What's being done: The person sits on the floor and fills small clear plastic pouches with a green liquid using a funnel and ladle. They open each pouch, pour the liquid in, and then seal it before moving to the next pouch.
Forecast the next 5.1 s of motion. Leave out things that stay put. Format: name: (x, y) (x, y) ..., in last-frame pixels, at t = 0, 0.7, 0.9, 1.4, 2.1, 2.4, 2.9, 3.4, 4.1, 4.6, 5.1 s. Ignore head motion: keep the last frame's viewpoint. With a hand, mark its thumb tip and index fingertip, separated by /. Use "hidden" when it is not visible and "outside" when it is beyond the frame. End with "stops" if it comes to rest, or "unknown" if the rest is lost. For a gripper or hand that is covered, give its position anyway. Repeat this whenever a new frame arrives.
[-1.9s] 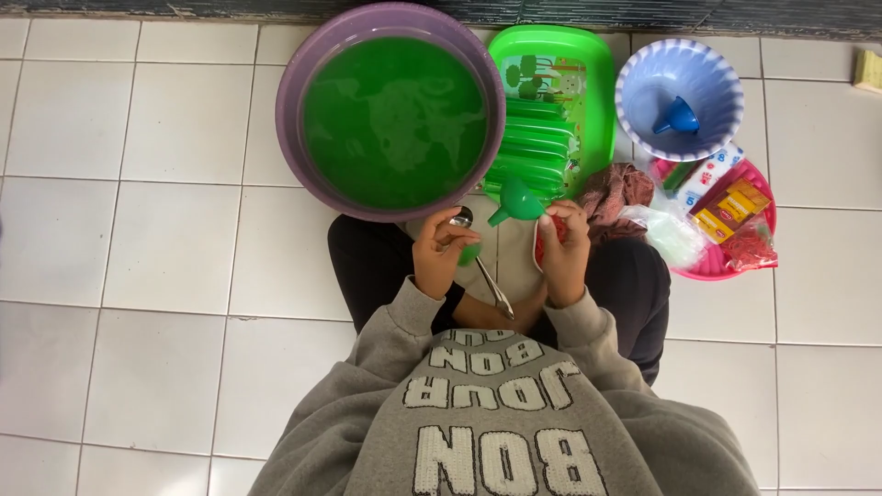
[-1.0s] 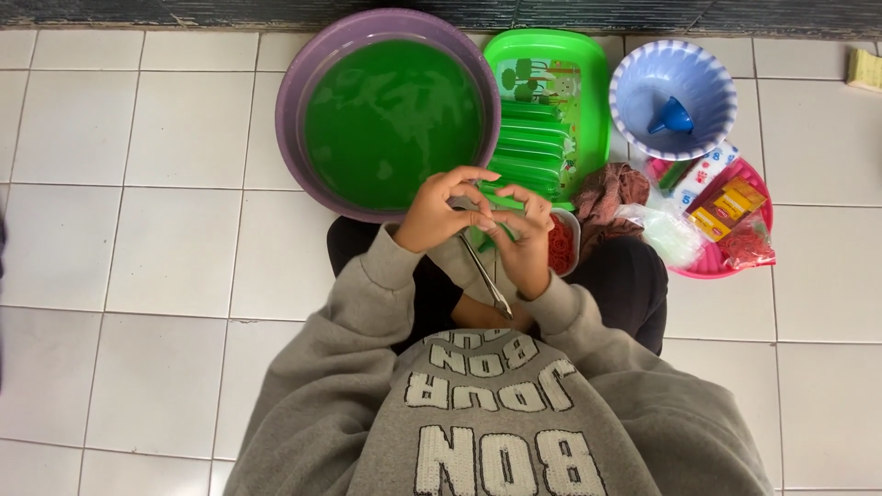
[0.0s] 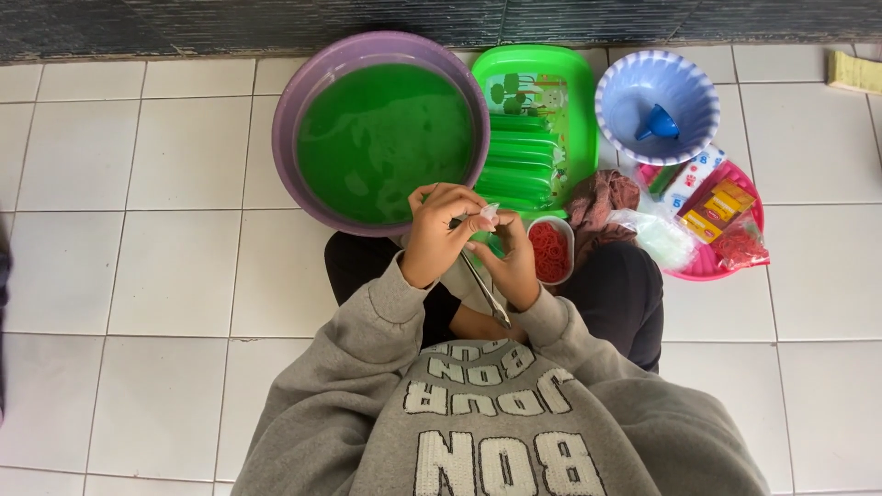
plastic pouch of green liquid: (487, 245) (493, 262) (498, 265) (498, 269) (494, 270) (491, 275) (489, 277) (496, 280) (498, 291) (492, 262) (494, 266)
left hand: (498, 221)/(485, 222) (492, 222)/(479, 243) (496, 222)/(482, 245) (493, 223)/(490, 247) (482, 213)/(482, 251) (482, 207)/(482, 247) (480, 207)/(482, 247) (478, 212)/(481, 244) (510, 235)/(506, 258) (511, 222)/(506, 242) (510, 225)/(505, 241)
right hand: (470, 243)/(492, 225) (485, 258)/(490, 239) (507, 233)/(483, 238) (510, 238)/(480, 246) (486, 260)/(471, 246) (498, 282)/(474, 234) (489, 286)/(479, 243) (510, 246)/(469, 248) (479, 272)/(467, 277) (547, 235)/(547, 232) (543, 233)/(550, 233)

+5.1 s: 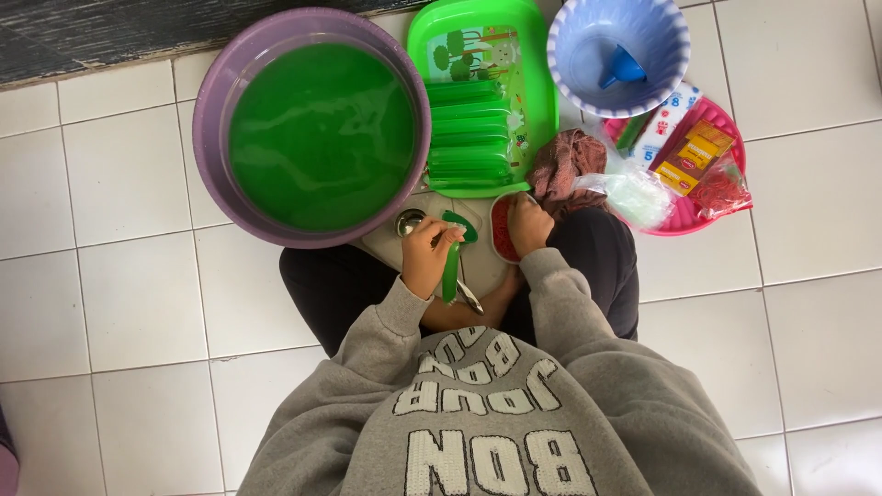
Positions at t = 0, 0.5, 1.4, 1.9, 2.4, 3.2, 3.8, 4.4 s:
plastic pouch of green liquid: (451, 270) (442, 282) (416, 313) (423, 328) (421, 304) (390, 260) (385, 271) (402, 253)
red rubber band: hidden (518, 215) (428, 267) (418, 270) (418, 257) (411, 261) (412, 260) hidden
left hand: (461, 223)/(460, 241) (447, 231)/(449, 247) (436, 281)/(435, 286) (413, 278)/(425, 279) (402, 279)/(412, 281) (395, 229)/(392, 241) (386, 252)/(388, 267) (416, 231)/(402, 241)
right hand: (514, 207)/(520, 207) (516, 213)/(522, 212) (429, 266)/(431, 267) (423, 268)/(412, 267) (445, 247)/(435, 254) (460, 266)/(452, 282) (432, 242)/(433, 262) (455, 337)/(445, 359)

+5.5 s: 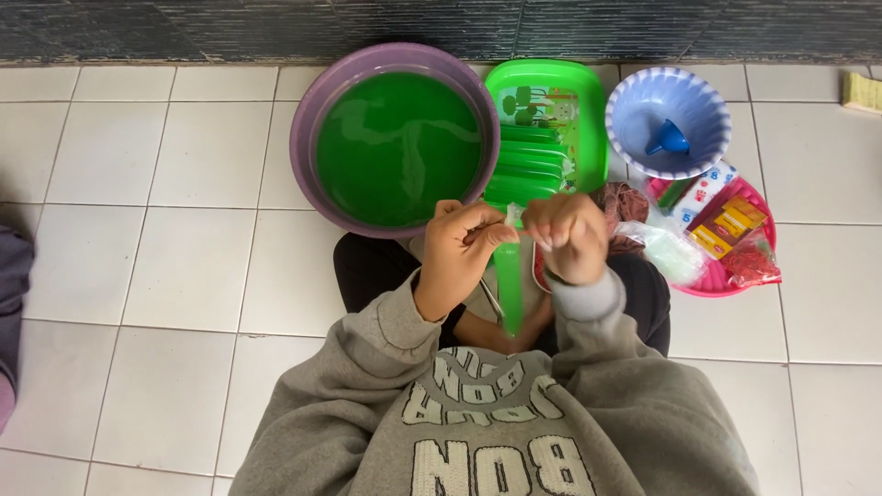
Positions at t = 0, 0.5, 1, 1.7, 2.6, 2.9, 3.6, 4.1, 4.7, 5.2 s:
plastic pouch of green liquid: (509, 280) (531, 328) (524, 241) (466, 242) (480, 243) (493, 237) (487, 248) (489, 233) (507, 230) (496, 231)
red rubber band: (521, 230) hidden hidden (470, 223) hidden hidden hidden hidden hidden (503, 219)
left hand: (517, 222)/(505, 242) (550, 299)/(530, 295) (523, 228)/(521, 236) (459, 204)/(468, 214) (503, 218)/(496, 225) (507, 217)/(503, 219) (510, 239)/(509, 222) (493, 216)/(494, 214) (501, 234)/(520, 242) (493, 224)/(486, 214)
right hand: (582, 223)/(561, 242) (557, 331)/(542, 323) (504, 266)/(498, 251) (492, 272)/(483, 271) (491, 242)/(480, 234) (492, 232)/(497, 235) (506, 238)/(502, 234) (497, 250)/(499, 245) (520, 213)/(538, 197) (503, 226)/(533, 226)

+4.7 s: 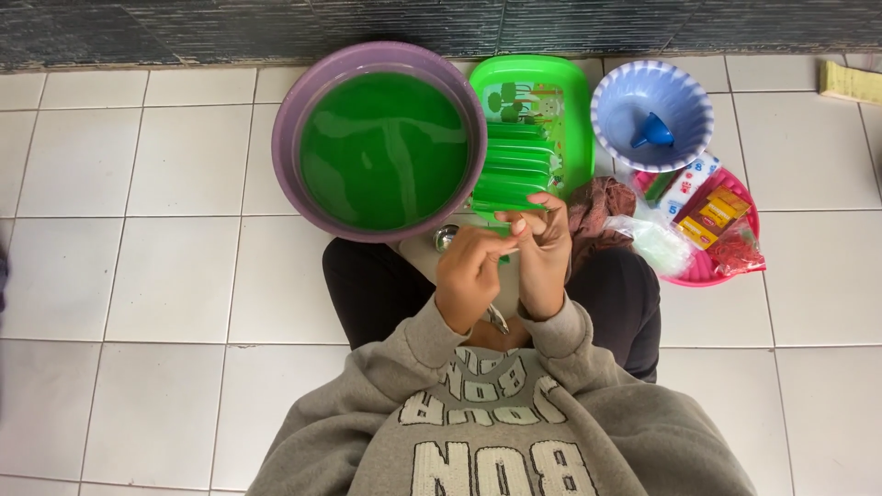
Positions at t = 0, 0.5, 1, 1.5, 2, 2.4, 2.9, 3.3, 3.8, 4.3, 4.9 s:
plastic pouch of green liquid: (503, 234) (492, 235) (493, 236) (483, 242) (477, 279) (483, 274) (467, 256) (470, 258) (465, 247) (465, 262) (490, 252)
red rubber band: hidden (499, 222) (496, 222) (483, 241) (469, 262) (475, 264) (483, 266) (478, 262) (472, 258) (467, 254) hidden
left hand: (497, 238)/(516, 247) (489, 228)/(481, 218) (485, 225)/(479, 214) (483, 229)/(484, 220) (450, 238)/(463, 257) (472, 256)/(478, 273) (457, 259)/(475, 270) (457, 243)/(466, 234) (453, 250)/(445, 236) (451, 248)/(440, 234) (462, 231)/(455, 221)
right hand: (516, 216)/(533, 199) (499, 229)/(528, 229) (515, 225)/(511, 222) (512, 262)/(507, 232) (489, 259)/(489, 259) (494, 319)/(507, 301) (516, 241)/(483, 247) (476, 262)/(464, 245) (477, 255)/(471, 253) (479, 251)/(484, 250) (511, 260)/(492, 261)

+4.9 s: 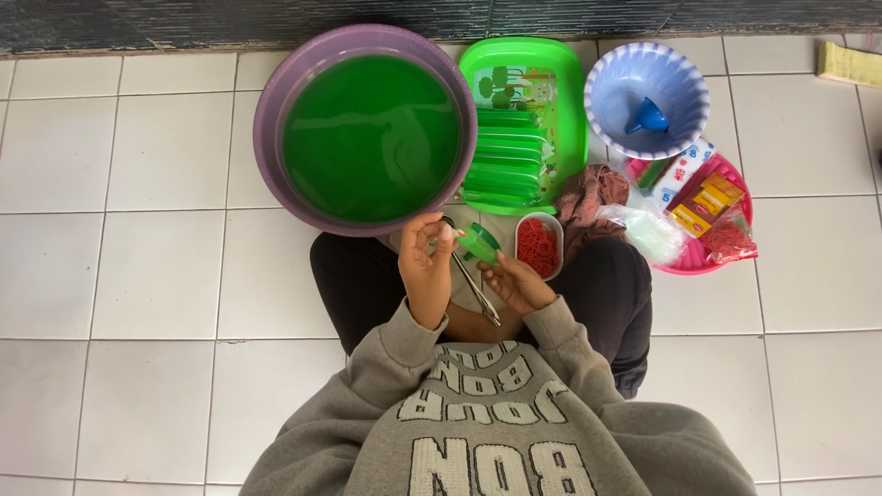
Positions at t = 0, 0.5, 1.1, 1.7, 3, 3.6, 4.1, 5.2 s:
green plastic funnel: (484, 237) (484, 237) (484, 237) (484, 237) (484, 237) (484, 237) (484, 237) (505, 219)
plastic pouch of green liquid: (475, 247) (523, 198) (512, 180) (499, 190) stops
empty clear plastic pouch: hidden hidden hidden hidden (495, 222) (473, 277) (448, 251) (460, 289)
left hand: (445, 228)/(438, 217) (486, 205)/(479, 191) (493, 186)/(478, 155) (549, 210)/(554, 191) (485, 221)/(488, 224) (471, 257)/(488, 259) (437, 203)/(457, 200) (480, 243)/(484, 239)
right hand: (499, 253)/(480, 254) (560, 206)/(574, 200) (534, 179)/(539, 162) (584, 203)/(590, 193) (572, 224)/(565, 227) (473, 267)/(465, 268) (461, 281)/(451, 288) (524, 243)/(523, 242)

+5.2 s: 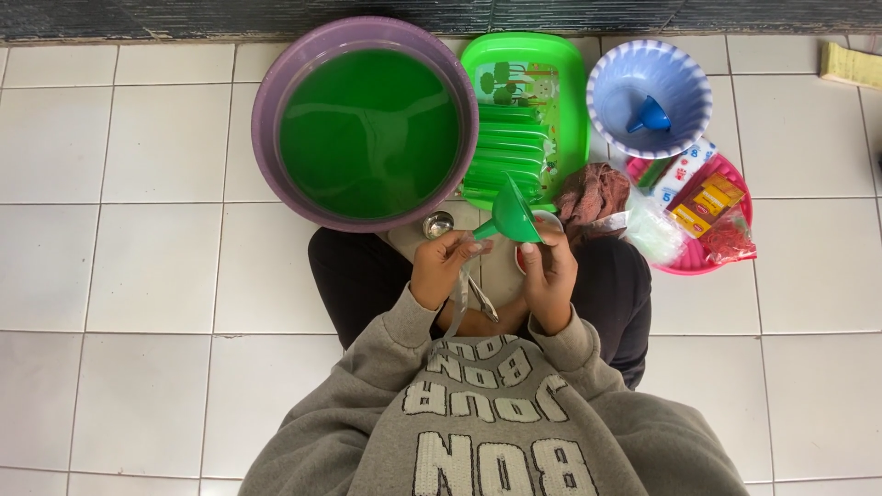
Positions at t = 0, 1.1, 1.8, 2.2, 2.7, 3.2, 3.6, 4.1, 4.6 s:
green plastic funnel: (510, 216) (469, 236) (401, 222) (408, 226) stops
metal ladle: (466, 270) (466, 270) (515, 224) (432, 172) (382, 136) (445, 141) (384, 162) (443, 117) (393, 171)
left hand: (483, 240)/(487, 236) (451, 247)/(437, 218) (406, 236)/(378, 209) (407, 238)/(384, 213) (402, 236)/(382, 214) (401, 239)/(381, 217) (406, 239)/(386, 214) stops
right hand: (528, 240)/(528, 239) (511, 259)/(509, 232) (523, 265)/(529, 267) (467, 188)/(480, 188) (387, 137)/(405, 132) (453, 149)/(464, 134) (386, 159)/(407, 164) (448, 118)/(462, 105) (393, 174)/(416, 169)

